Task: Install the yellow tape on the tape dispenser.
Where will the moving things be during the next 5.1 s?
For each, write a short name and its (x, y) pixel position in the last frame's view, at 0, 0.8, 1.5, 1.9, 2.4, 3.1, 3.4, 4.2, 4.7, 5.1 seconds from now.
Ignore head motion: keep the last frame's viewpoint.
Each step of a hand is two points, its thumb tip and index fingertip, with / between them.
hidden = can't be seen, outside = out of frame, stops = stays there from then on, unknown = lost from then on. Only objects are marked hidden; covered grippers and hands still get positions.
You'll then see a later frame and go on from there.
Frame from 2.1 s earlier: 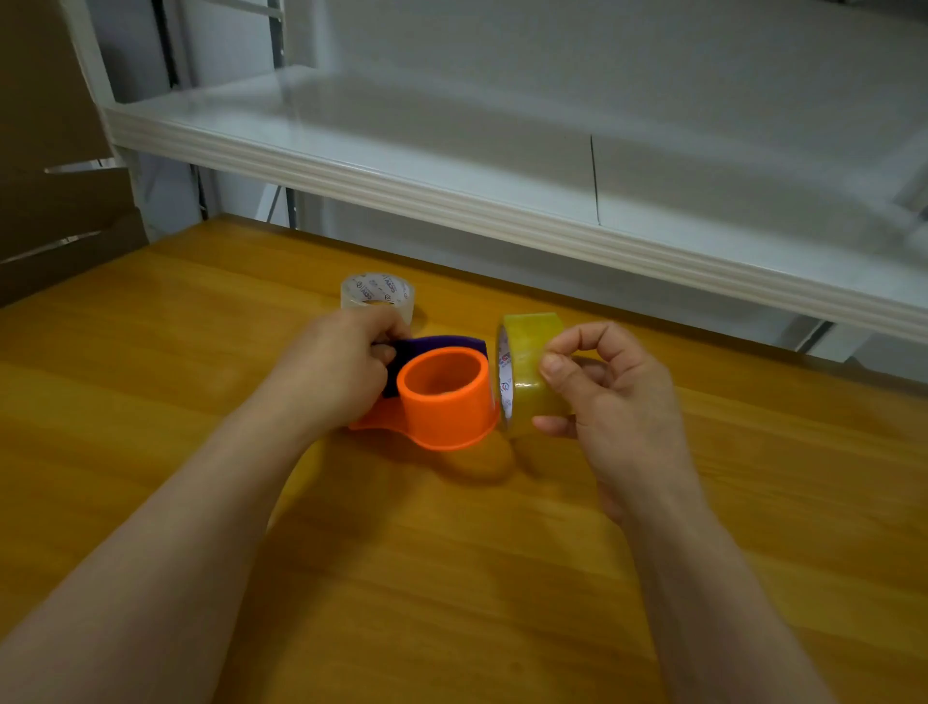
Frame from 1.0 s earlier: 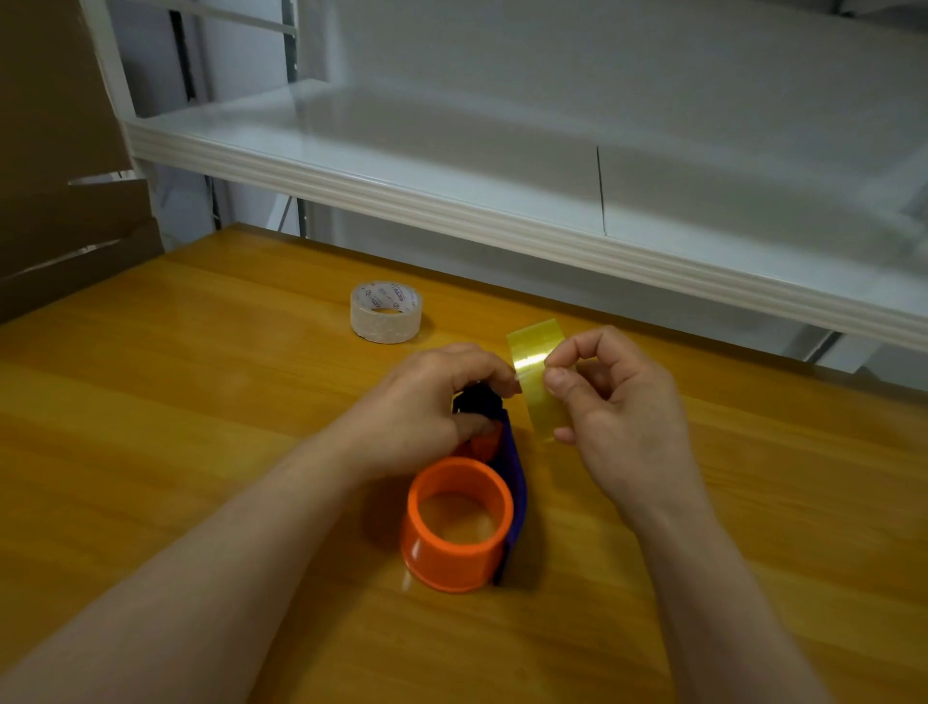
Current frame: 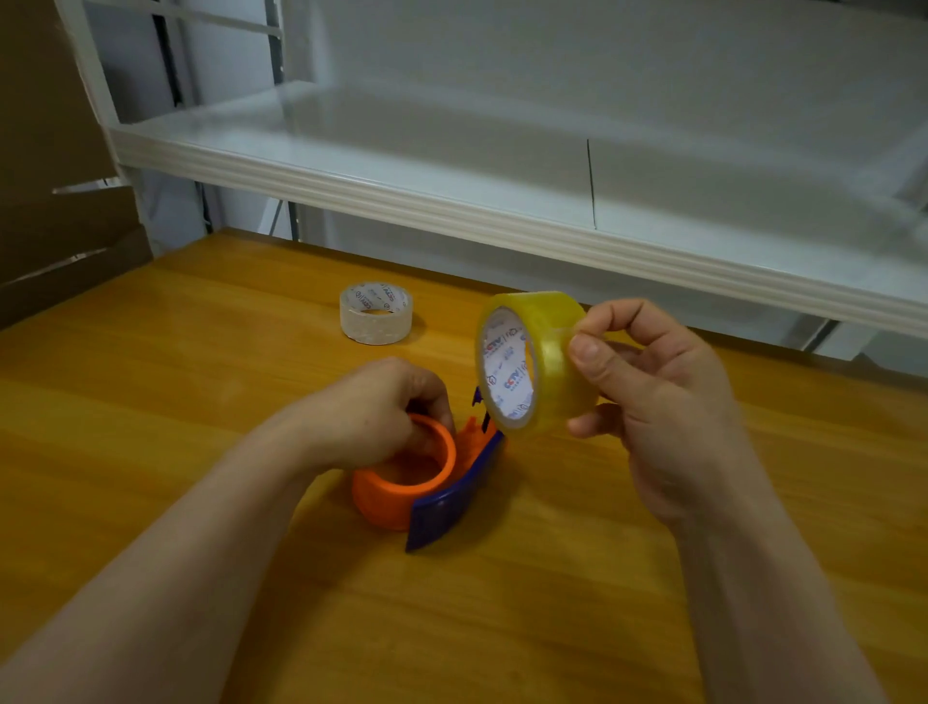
yellow tape roll: (532, 360) (537, 333) (507, 336) (501, 331) (453, 339) (409, 339) (418, 347) (447, 377) (476, 394) (452, 385)
orange and blue tape dispenser: (432, 472) (475, 479) (483, 465) (483, 465) (483, 465) (479, 464) (489, 466) (582, 404) (568, 378) (547, 376)
left hand: (431, 436)/(448, 435) (532, 502)/(487, 469) (547, 357)/(541, 284) (529, 351)/(527, 307) (478, 313)/(469, 308) (428, 305)/(420, 297) (438, 313)/(433, 307) (464, 336)/(462, 329) (497, 361)/(493, 362) (473, 351)/(467, 351)
right hand: (568, 341)/(577, 331) (590, 325)/(592, 313) (531, 331)/(533, 329) (534, 332)/(527, 326) (523, 347)/(515, 276) (482, 402)/(533, 410) (522, 427)/(535, 458) (569, 375)/(584, 353) (537, 357)/(569, 342) (524, 390)/(549, 354)

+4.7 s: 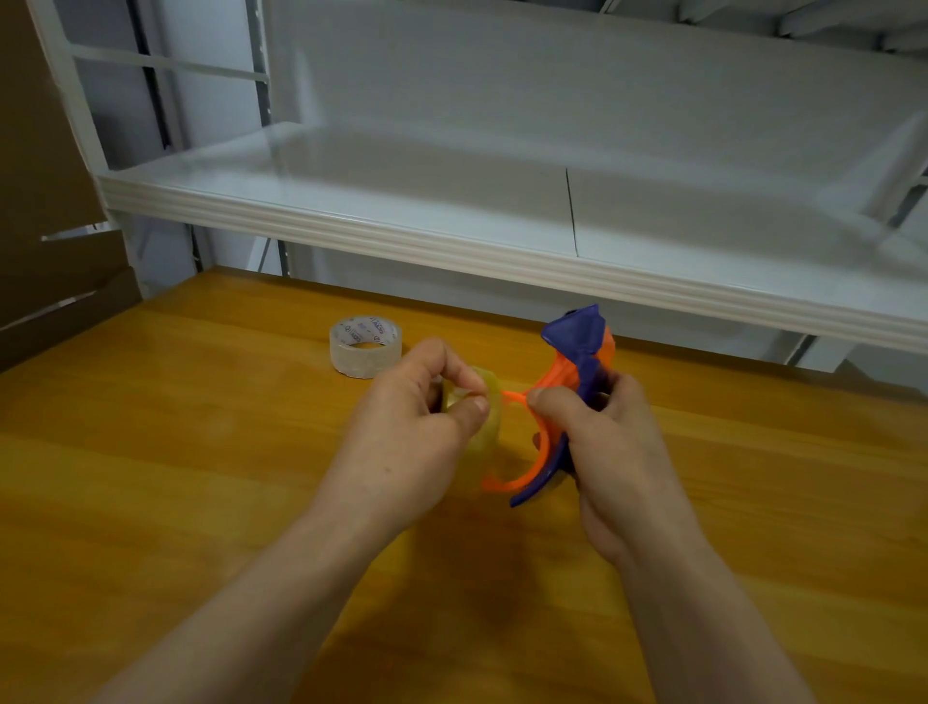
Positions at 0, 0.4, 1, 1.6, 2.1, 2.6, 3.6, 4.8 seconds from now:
yellow tape roll: (467, 430) (442, 421) (453, 415) (451, 341) (453, 353) (426, 355) (446, 351) (429, 369)
orange and blue tape dispenser: (557, 409) (536, 408) (530, 389) (557, 351) (544, 359) (484, 392) (488, 386) (455, 400)
left hand: (487, 395)/(482, 398) (462, 386)/(456, 387) (476, 387)/(469, 386) (490, 365)/(485, 367) (481, 371)/(479, 372) (470, 379)/(474, 351) (458, 386)/(483, 339) (411, 308)/(401, 320)
right hand: (525, 389)/(556, 372) (514, 422)/(537, 385) (488, 408)/(537, 361) (505, 408)/(581, 341) (481, 406)/(548, 341) (428, 432)/(477, 367) (420, 458)/(472, 352) (414, 471)/(454, 354)

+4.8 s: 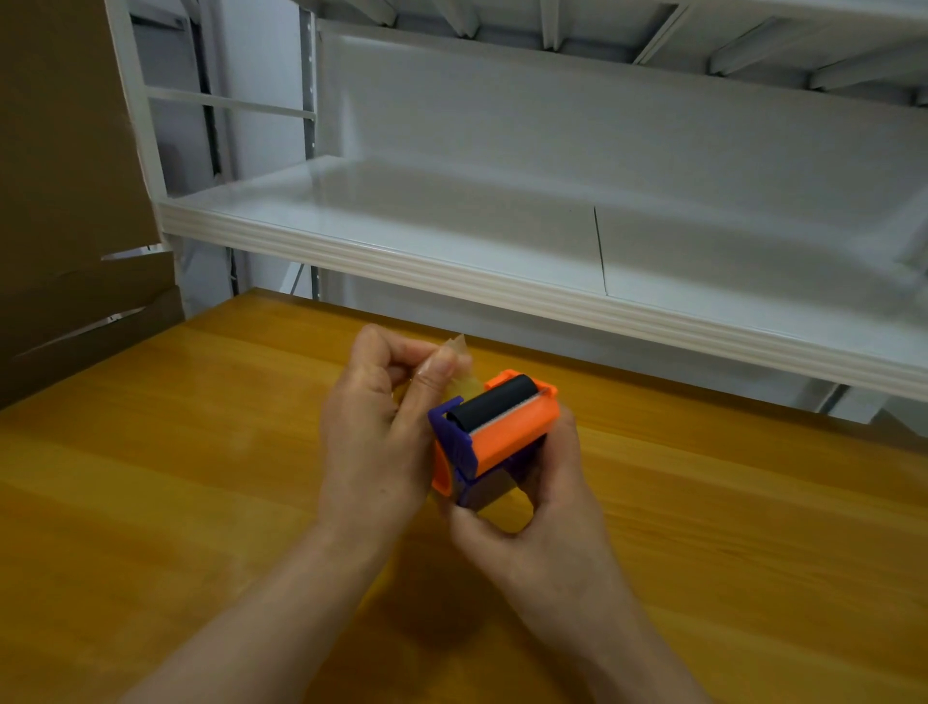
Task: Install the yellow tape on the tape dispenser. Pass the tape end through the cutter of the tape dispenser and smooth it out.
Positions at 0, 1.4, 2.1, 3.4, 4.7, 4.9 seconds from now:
yellow tape roll: (467, 406) (460, 443) (484, 470) (535, 434) (562, 447) (567, 441)
orange and blue tape dispenser: (490, 438) (464, 502) (494, 522) (544, 485) (560, 508) (557, 492)
left hand: (453, 347)/(442, 357) (475, 393)/(466, 394) (512, 403)/(511, 413) (548, 544)/(552, 387) (566, 572)/(577, 407) (561, 560)/(552, 425)
right hand: (446, 508)/(491, 393) (510, 525)/(492, 426) (505, 438)/(507, 445) (562, 422)/(565, 432) (569, 430)/(576, 431) (574, 424)/(582, 434)

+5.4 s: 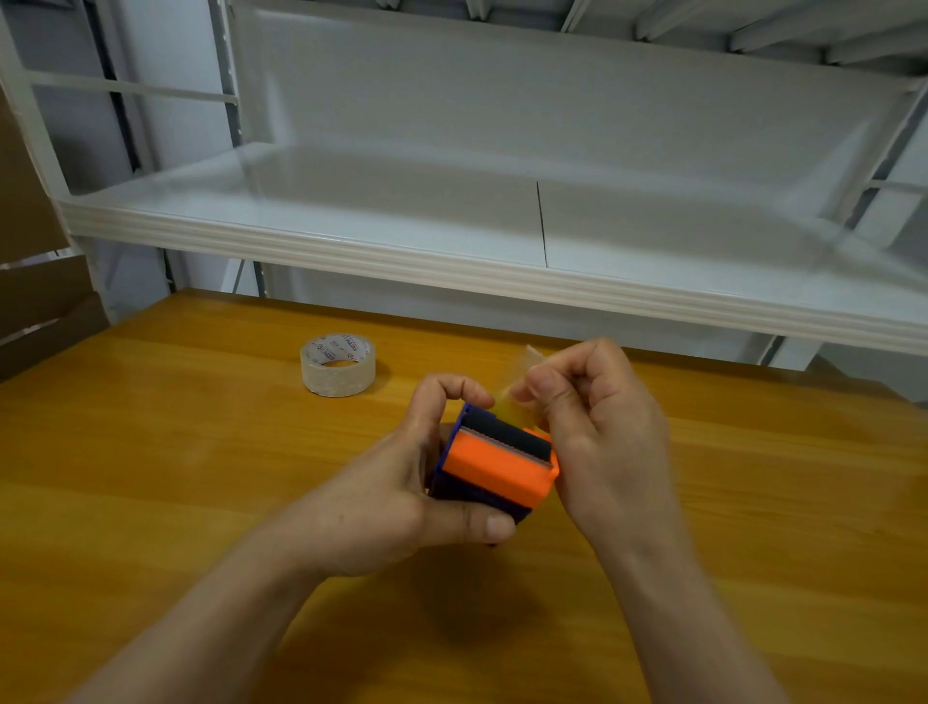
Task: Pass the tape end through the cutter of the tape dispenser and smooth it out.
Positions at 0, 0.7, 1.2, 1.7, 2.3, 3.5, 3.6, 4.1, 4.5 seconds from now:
yellow tape roll: (510, 411) (487, 396) (495, 403) (488, 400) (479, 403) (476, 398) (477, 401) (473, 393) (469, 394)
orange and blue tape dispenser: (493, 463) (483, 453) (483, 464) (476, 457) (472, 468) (486, 461) (488, 462) (481, 453) (487, 460)
left hand: (506, 530)/(494, 404) (490, 519)/(468, 407) (481, 529)/(470, 409) (477, 525)/(462, 408) (472, 536)/(464, 413) (483, 518)/(462, 398) (484, 522)/(463, 398) (478, 514)/(457, 384) (486, 518)/(464, 390)
right hand: (538, 367)/(533, 380) (527, 368)/(525, 375) (522, 396)/(521, 394) (531, 410)/(520, 418) (524, 423)/(515, 434) (498, 420)/(494, 422) (497, 421)/(493, 424) (519, 423)/(514, 430) (490, 425)/(493, 426)

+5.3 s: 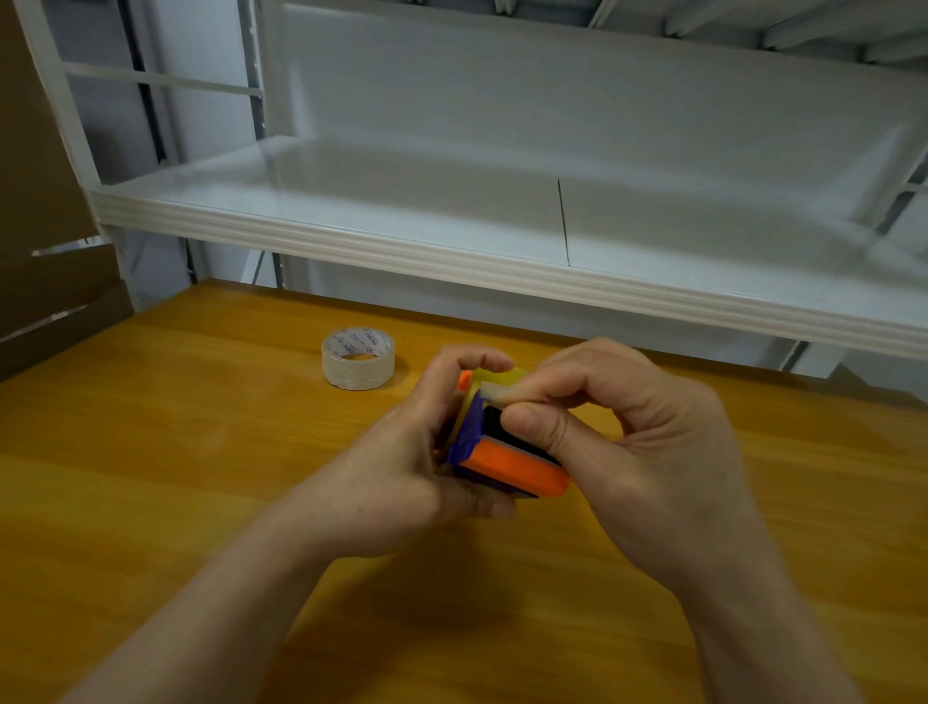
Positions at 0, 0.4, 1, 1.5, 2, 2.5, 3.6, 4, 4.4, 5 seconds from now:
yellow tape roll: (490, 389) (497, 377) (482, 350) (465, 339) (458, 343) (448, 342) (464, 373) hidden hidden hidden
orange and blue tape dispenser: (502, 446) (500, 431) (486, 418) (474, 416) (473, 421) (470, 423) (469, 419) (469, 425) (469, 411) (476, 413)
left hand: (505, 505)/(516, 363) (495, 493)/(512, 345) (496, 469)/(485, 306) (494, 455)/(479, 293) (478, 464)/(494, 305) (468, 457)/(494, 304) (479, 483)/(503, 344) (506, 475)/(496, 349) (506, 472)/(479, 319) (502, 408)/(495, 325)
right hand: (509, 416)/(506, 402) (529, 405)/(524, 389) (517, 427)/(505, 406) (516, 424)/(505, 406) (523, 418)/(504, 405) (510, 418)/(493, 411) (506, 414)/(483, 383) (520, 407)/(511, 353) (512, 400)/(514, 350) (531, 383)/(537, 323)

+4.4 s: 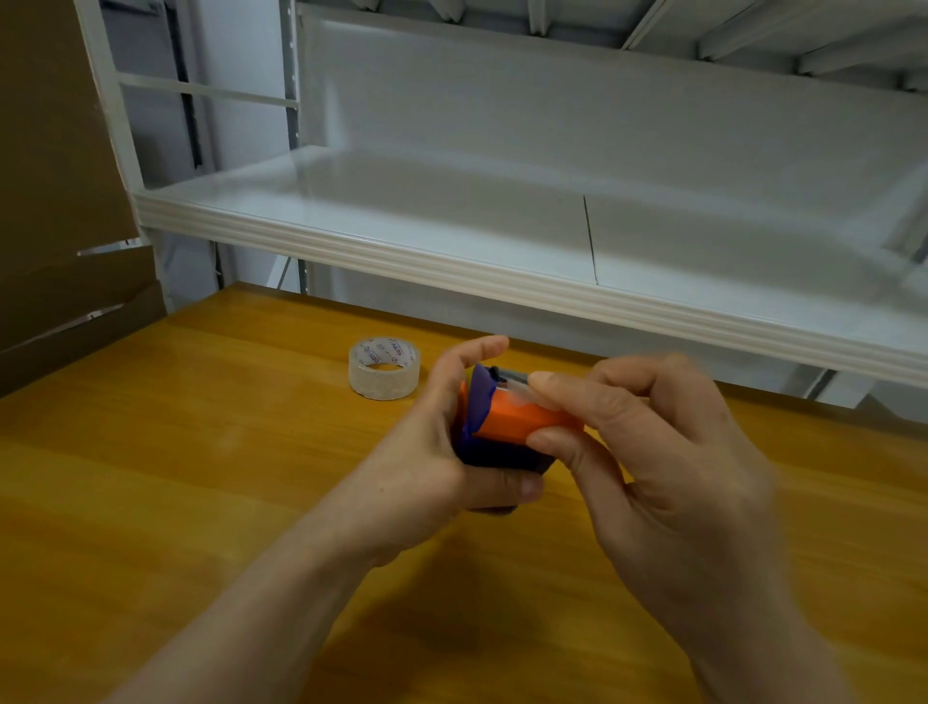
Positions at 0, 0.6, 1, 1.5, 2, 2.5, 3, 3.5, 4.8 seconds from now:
yellow tape roll: hidden hidden (481, 397) (476, 383) (468, 376) hidden hidden hidden (523, 366)
orange and blue tape dispenser: (506, 431) (515, 434) (514, 426) (513, 410) (515, 411) (508, 429) (496, 407) (497, 391) (495, 396)
left hand: (542, 495)/(519, 339) (545, 431)/(535, 346) (566, 442)/(487, 313) (562, 453)/(483, 298) (554, 437)/(484, 304) (517, 436)/(504, 359) (499, 408)/(478, 340) (503, 404)/(480, 324) (429, 364)/(420, 314)
right hand: (554, 423)/(557, 373) (574, 407)/(583, 347) (576, 409)/(600, 340) (577, 405)/(595, 360) (586, 406)/(600, 358) (556, 414)/(556, 337) (525, 427)/(583, 317) (504, 467)/(537, 376) (518, 462)/(531, 421)

